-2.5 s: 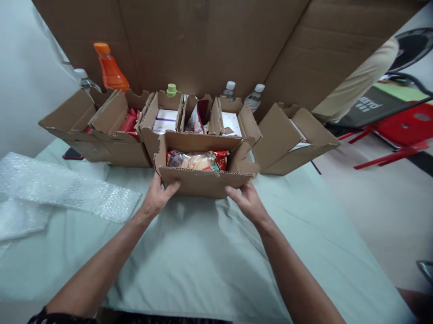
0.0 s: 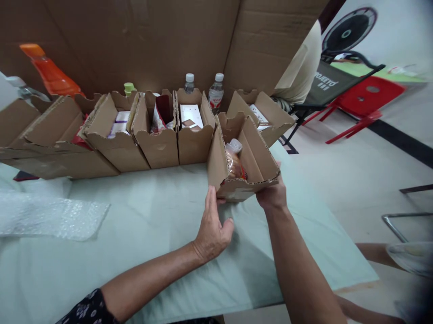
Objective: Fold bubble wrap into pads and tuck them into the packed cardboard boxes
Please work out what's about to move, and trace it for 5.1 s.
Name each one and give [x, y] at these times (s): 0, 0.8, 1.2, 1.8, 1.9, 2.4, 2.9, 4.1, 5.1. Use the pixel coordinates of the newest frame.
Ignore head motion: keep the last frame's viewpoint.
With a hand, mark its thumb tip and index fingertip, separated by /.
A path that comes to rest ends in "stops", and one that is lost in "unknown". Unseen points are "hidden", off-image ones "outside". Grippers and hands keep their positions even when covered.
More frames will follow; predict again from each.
cardboard box with red cracker packet: [240, 164] [226, 122] stops
cardboard box with white and brown carton: [195, 129] [195, 129] [191, 129] [237, 215] [231, 200] [187, 168] [175, 168] [138, 168] [138, 168]
long bubble wrap sheet: [47, 217] [47, 217] [47, 217] [47, 217] [47, 217] [47, 217] [47, 217] [2, 217] [133, 264]
left hand: [229, 219]/[214, 185] [182, 228]/[185, 207] [159, 246]/[168, 233] [182, 236]/[177, 198] [178, 228]/[169, 194] [141, 199]/[131, 181] [142, 208]/[139, 189] [61, 272]/[69, 255] [92, 256]/[92, 252]
right hand: [278, 160]/[252, 159] [223, 162]/[223, 155] [199, 144]/[195, 142] unknown

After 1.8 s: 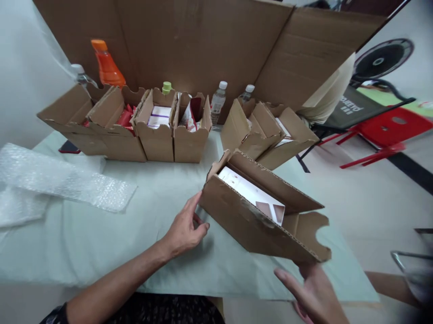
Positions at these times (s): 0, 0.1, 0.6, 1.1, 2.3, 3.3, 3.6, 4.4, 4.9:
cardboard box with white and brown carton: [260, 212] [254, 199] [214, 165] [206, 163] [177, 158] stops
long bubble wrap sheet: [66, 177] [66, 177] [66, 177] [66, 177] [57, 180] [166, 237] [168, 239] [170, 232] [170, 232]
left hand: [204, 223]/[202, 190] [201, 216]/[194, 186] [168, 186]/[160, 169] [169, 194]/[168, 177] [103, 232]/[106, 221] [130, 224]/[126, 223] [131, 247]/[128, 250] [169, 234]/[173, 211] [134, 238]/[135, 212]

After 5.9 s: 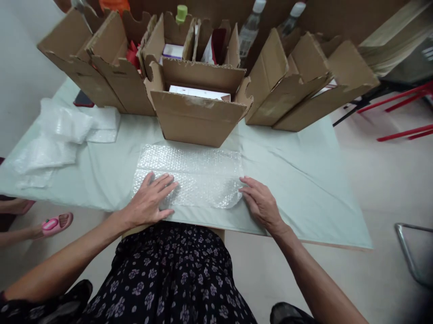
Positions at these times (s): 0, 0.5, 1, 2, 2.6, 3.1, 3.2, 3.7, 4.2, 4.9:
long bubble wrap sheet: [191, 176] [206, 178] [203, 174] [160, 174] [133, 182] [123, 163] [125, 164] [129, 163] [134, 160] [143, 159]
left hand: [171, 204]/[178, 183] [150, 181]/[150, 183] [158, 168]/[155, 167] [150, 133]/[145, 119] [149, 185]/[160, 180] [134, 184]/[125, 167] [135, 185]/[125, 167] [143, 191]/[135, 177] [139, 182]/[139, 175] [131, 173]/[129, 165]
right hand: [245, 192]/[238, 190] [270, 186]/[263, 188] [249, 189]/[253, 185] [181, 211]/[184, 189] [155, 221]/[154, 212] [146, 174]/[151, 168] [146, 175]/[158, 164] [157, 194]/[151, 191] [151, 191]/[146, 186] [155, 176]/[150, 170]

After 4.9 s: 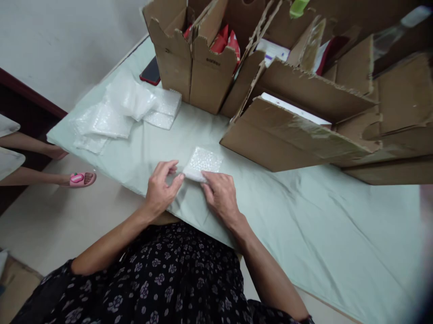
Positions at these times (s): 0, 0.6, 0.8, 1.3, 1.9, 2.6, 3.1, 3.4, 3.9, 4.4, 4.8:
cardboard box with white and brown carton: [294, 122] [294, 122] [294, 122] [294, 122] [294, 122] [294, 122] [294, 122] [294, 122] [294, 122] [301, 159] [350, 187]
long bubble wrap sheet: [202, 165] [205, 204] [207, 204] [322, 199] [404, 127] [369, 123] [334, 131] [330, 131] [325, 137] stops
left hand: [184, 174]/[182, 164] [205, 200]/[210, 192] [216, 204]/[214, 199] [247, 195]/[256, 184] [301, 123]/[306, 115] [269, 126]/[281, 116] [262, 125]/[283, 116] [273, 125]/[284, 113] [241, 134]/[232, 107] [237, 162]/[228, 144] [253, 179]/[248, 150]
right hand: [203, 183]/[198, 174] [227, 191]/[217, 182] [216, 203]/[213, 195] [352, 199]/[343, 199] [426, 127]/outside [401, 120]/[414, 105] [344, 126]/[340, 126] [329, 130]/[331, 134] [329, 167]/[336, 148] [322, 190]/[319, 187] [352, 222]/[347, 211]

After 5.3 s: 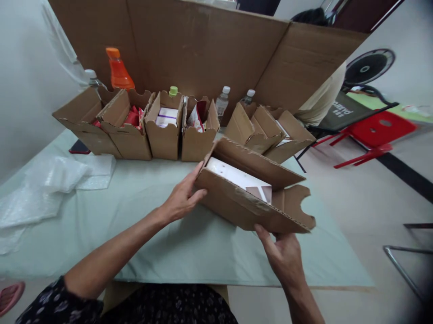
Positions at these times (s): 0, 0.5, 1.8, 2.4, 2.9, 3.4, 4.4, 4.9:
cardboard box with white and brown carton: [250, 192] [248, 176] [233, 120] stops
cardboard box with red and white snack bag: [200, 129] [200, 129] [200, 129] [200, 129] [199, 135] [198, 142] [197, 154] [197, 154]
short bubble wrap sheet: [28, 205] [28, 205] [28, 205] [28, 205] [28, 205] [28, 205] [28, 205] [10, 197]
left hand: [206, 191]/[206, 165] [226, 186]/[220, 168] [210, 193]/[212, 189] [182, 187]/[188, 184] [177, 197]/[183, 193] [182, 218]/[184, 189] [143, 185]/[143, 174] [50, 178]/[7, 166]
right hand: [255, 224]/[258, 218] [239, 227]/[255, 207] [220, 172]/[224, 157] [217, 154]/[216, 159] [208, 148]/[203, 148] unknown

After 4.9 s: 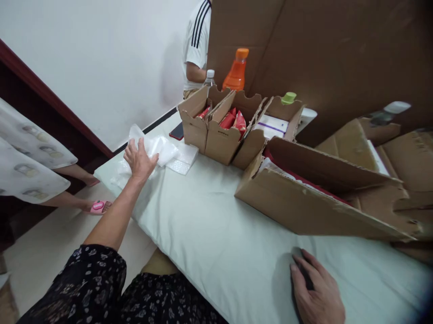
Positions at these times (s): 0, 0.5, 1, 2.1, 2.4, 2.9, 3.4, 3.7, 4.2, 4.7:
short bubble wrap sheet: [135, 157] [136, 155] [136, 152] [261, 270] [254, 269] [265, 273] [268, 288] [268, 271] [266, 262] [266, 262]
right hand: [289, 262]/[288, 252] [292, 265]/[289, 255] [292, 263]/[289, 255] [307, 291]/[320, 276] [263, 289]/[265, 265] [301, 301]/[287, 293] [299, 304]/[286, 307] [322, 270]/[314, 273] [261, 274]/[262, 256] [257, 257]/[256, 234]

